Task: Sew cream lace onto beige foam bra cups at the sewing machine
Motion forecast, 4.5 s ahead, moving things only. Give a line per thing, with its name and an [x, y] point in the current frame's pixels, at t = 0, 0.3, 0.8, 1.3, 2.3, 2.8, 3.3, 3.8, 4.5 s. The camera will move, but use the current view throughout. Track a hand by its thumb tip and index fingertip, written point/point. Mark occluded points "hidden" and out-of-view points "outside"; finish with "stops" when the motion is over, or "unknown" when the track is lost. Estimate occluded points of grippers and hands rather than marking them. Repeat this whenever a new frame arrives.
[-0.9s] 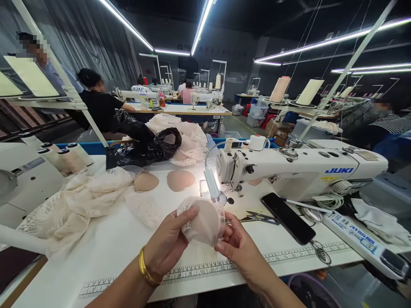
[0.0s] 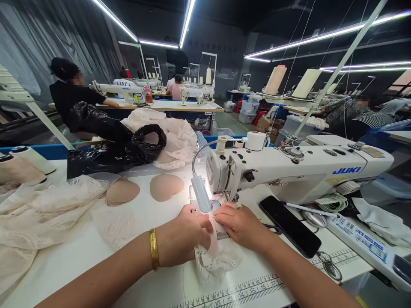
beige foam bra cup with cream lace: [214, 248] [214, 247] [213, 248] [212, 238] [212, 230] [218, 223] [216, 222] [214, 220] [206, 221]
right hand: [225, 219]/[217, 227] [227, 217]/[218, 224] [227, 219]/[216, 223] [226, 221]/[213, 224] [230, 223]/[221, 229] [231, 211]/[222, 211] [231, 213]/[220, 212] [225, 227]/[214, 230] [236, 228]/[224, 232]

